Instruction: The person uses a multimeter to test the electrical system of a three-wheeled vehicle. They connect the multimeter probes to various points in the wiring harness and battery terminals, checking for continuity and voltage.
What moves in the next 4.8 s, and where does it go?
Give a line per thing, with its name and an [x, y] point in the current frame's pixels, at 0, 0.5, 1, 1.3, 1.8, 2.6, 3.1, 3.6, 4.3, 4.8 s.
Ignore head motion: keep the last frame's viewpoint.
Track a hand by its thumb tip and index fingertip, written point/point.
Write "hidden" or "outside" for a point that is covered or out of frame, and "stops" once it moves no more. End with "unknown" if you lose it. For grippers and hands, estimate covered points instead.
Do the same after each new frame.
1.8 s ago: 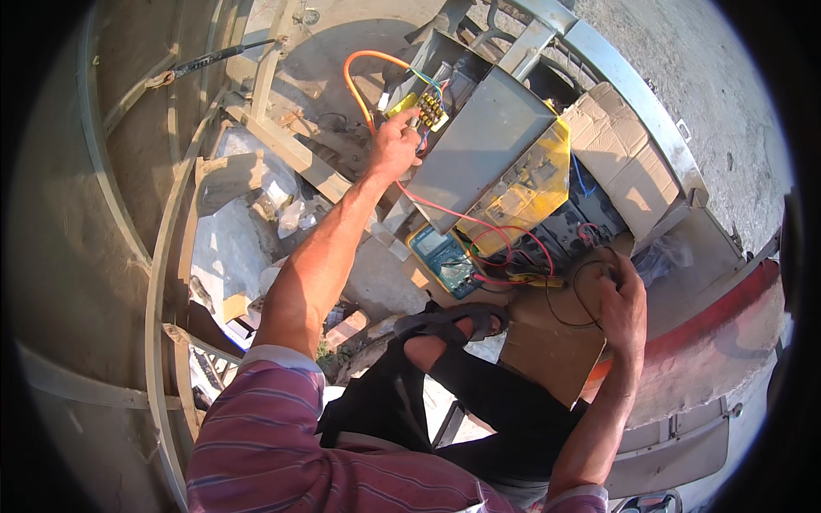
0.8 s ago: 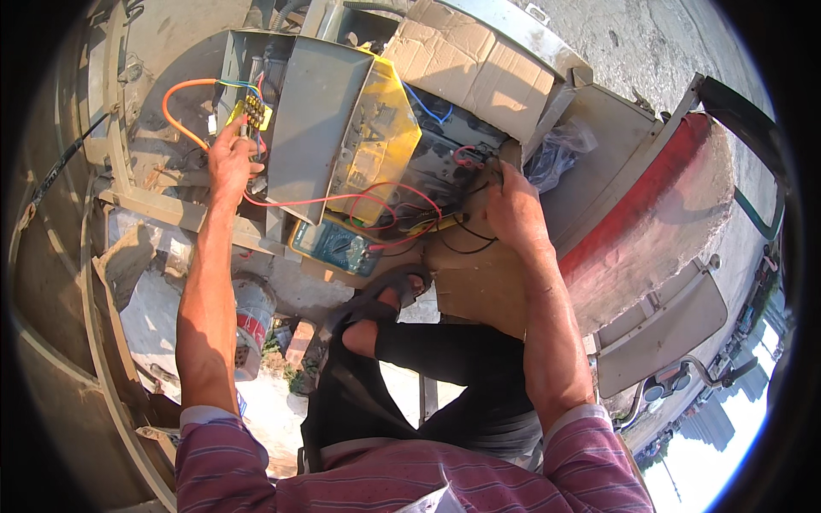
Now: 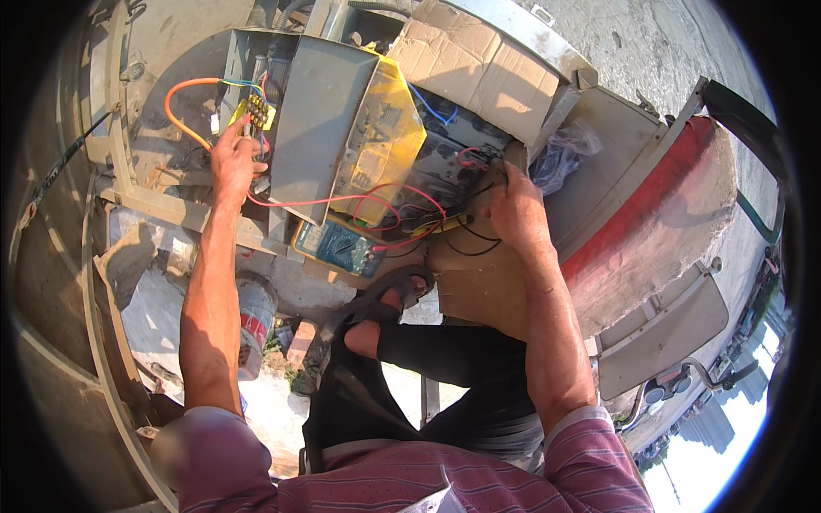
black multimeter probe: [502, 177] [503, 176] [507, 175] [510, 173] [515, 173] [515, 171] [515, 174] [506, 190] [493, 186] [486, 185]
left hand: [246, 140]/[246, 116] [245, 140]/[245, 115] [250, 139]/[250, 115] [255, 140]/[254, 115] [258, 143]/[250, 120] [256, 149]/[260, 127] [258, 149]/[263, 127] [250, 149]/[256, 124] stops
right hand: [500, 186]/[503, 164] [500, 188]/[502, 167] [504, 188]/[503, 169] [509, 184]/[502, 166] [510, 180]/[503, 164] [511, 181]/[505, 165] [510, 186]/[506, 168] [503, 199]/[503, 182] [490, 199]/[492, 179] [488, 204]/[488, 182]

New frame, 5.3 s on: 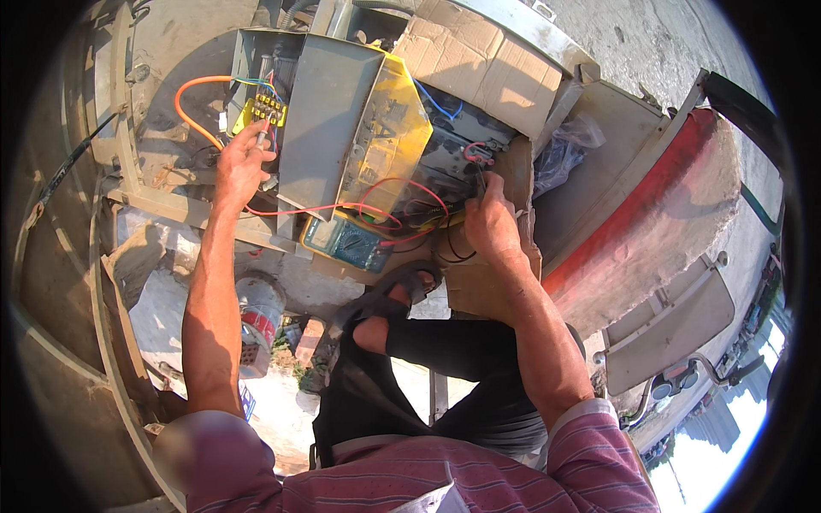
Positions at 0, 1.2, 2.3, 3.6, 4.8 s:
black multimeter probe: [481, 187] [457, 204] [451, 198] [470, 185] [470, 181]
right hand: [477, 205]/[490, 178] [462, 184]/[451, 192] [452, 182]/[445, 193] [474, 173]/[461, 188] [471, 176]/[458, 191]

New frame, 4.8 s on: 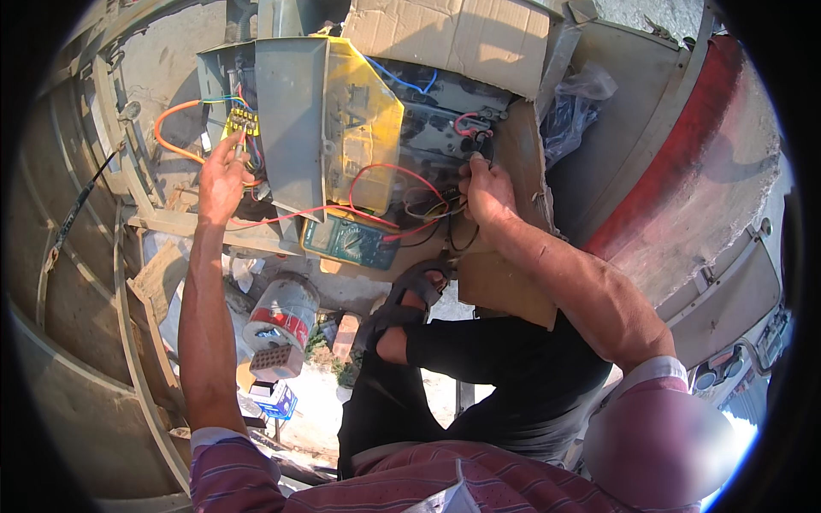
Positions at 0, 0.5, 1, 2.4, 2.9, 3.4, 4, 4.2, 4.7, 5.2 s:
black multimeter probe: [473, 159] [478, 162] [482, 161] [475, 158] [447, 186] [400, 202] [325, 230] [326, 247] [329, 259] [333, 255]
gray and yellow metal lid: [327, 126] [327, 126] [327, 126] [327, 126] [327, 126] [321, 129] [291, 127] [290, 129] [293, 135] [295, 136]
left hand: [237, 165]/[239, 134] [243, 155]/[245, 130] [248, 151]/[246, 127] [243, 152]/[241, 128] [244, 153]/[243, 131] [241, 156]/[241, 129] [232, 166]/[236, 136] stops
right hand: [472, 153]/[462, 172] [477, 151]/[469, 169] [481, 148]/[474, 165] [475, 152]/[465, 173] [444, 161]/[441, 189] [385, 149]/[384, 176] [340, 246]/[357, 245] [344, 260]/[356, 248] [349, 269]/[353, 259] [348, 265]/[357, 258]

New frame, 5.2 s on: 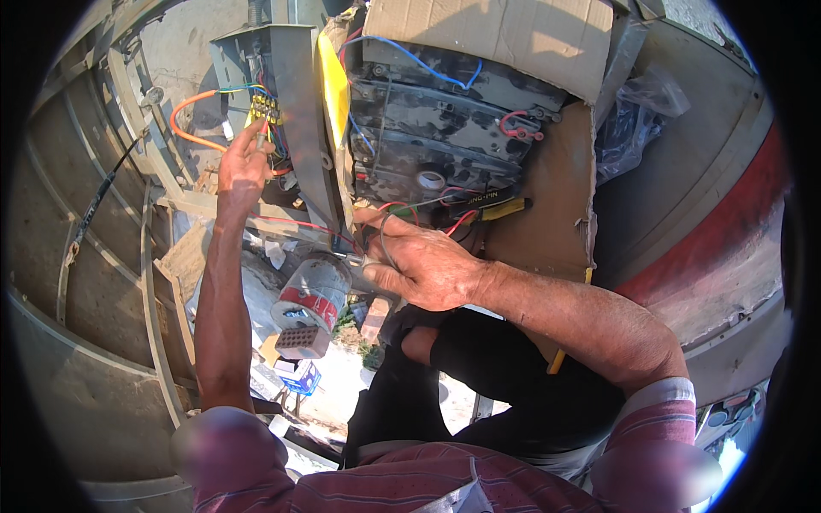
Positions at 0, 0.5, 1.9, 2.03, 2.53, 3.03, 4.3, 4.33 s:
black multimeter probe: [358, 260] [394, 259] [452, 202] [471, 204] [483, 263] [469, 282] [501, 228] [501, 229]
gray and yellow metal lid: [321, 128] [332, 129] [363, 123] stops
left hand: [258, 153]/[263, 123] [259, 154]/[263, 122] [268, 151]/[270, 117] [273, 143]/[271, 117] [274, 142]/[273, 116] stops
right hand: [373, 273]/[385, 264] [391, 271]/[410, 268] [453, 218]/[465, 205] [479, 222]/[485, 209] [491, 282]/[501, 278] [467, 296]/[481, 292] [491, 222]/[498, 232] [493, 222]/[499, 232]

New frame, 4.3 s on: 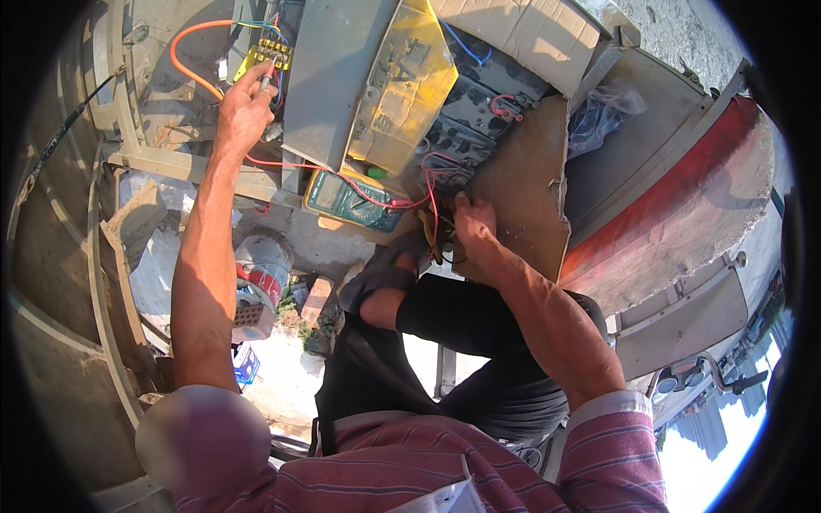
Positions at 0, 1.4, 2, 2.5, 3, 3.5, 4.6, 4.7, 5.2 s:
red multimeter probe: [266, 81] [264, 81] [264, 82] [265, 82] [267, 83] [267, 82] [248, 92] [250, 92] [255, 90]
black multimeter probe: [462, 203] [462, 201] [461, 199] [455, 203] [494, 185] [437, 98] [324, 118] [323, 115] [331, 104]
gray and yellow metal lid: [366, 85] [366, 85] [366, 85] [366, 85] [366, 85] [364, 83] [312, 73] [310, 71] [317, 69]
left hand: [271, 88]/[271, 65] [260, 95]/[267, 66] [262, 94]/[267, 67] [261, 95]/[269, 67] [271, 91]/[274, 68] [270, 90]/[273, 70] [256, 101]/[266, 71] stops
right hand: [457, 195]/[458, 207] [458, 200]/[459, 207] [454, 196]/[461, 207] [451, 198]/[448, 212] [485, 203]/[497, 173] [416, 111]/[420, 113] [339, 129]/[321, 105] [340, 127]/[320, 108] [344, 110]/[330, 101]

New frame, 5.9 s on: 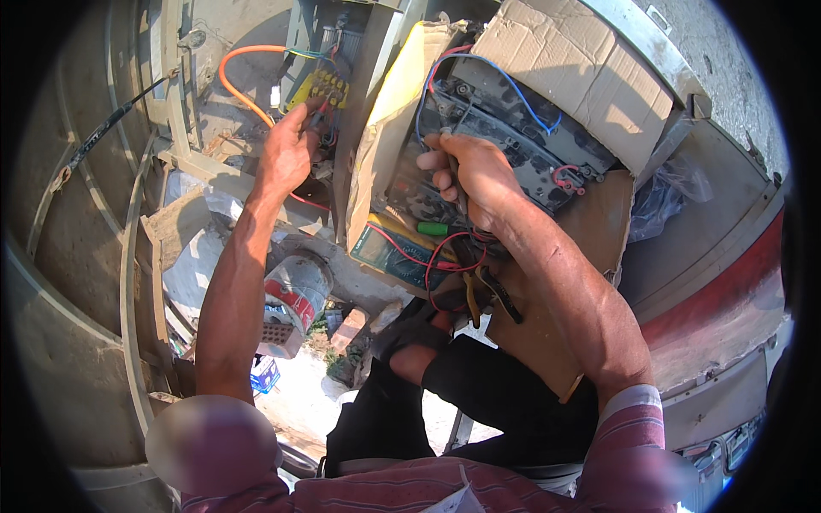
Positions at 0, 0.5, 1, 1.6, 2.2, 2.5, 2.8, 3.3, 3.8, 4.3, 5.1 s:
black multimeter probe: [452, 167] [454, 166] [455, 165] [450, 157] [447, 146] [446, 147] [448, 143] [448, 145] [549, 171] [590, 172] [602, 162]
right hand: [447, 138]/[428, 145] [448, 137]/[431, 144] [449, 136]/[430, 143] [442, 137]/[425, 149] [441, 135]/[423, 146] [444, 136]/[426, 147] [446, 133]/[427, 146] [445, 135]/[426, 147] [555, 152]/[533, 156] [601, 147]/[580, 147] [613, 138]/[589, 134]

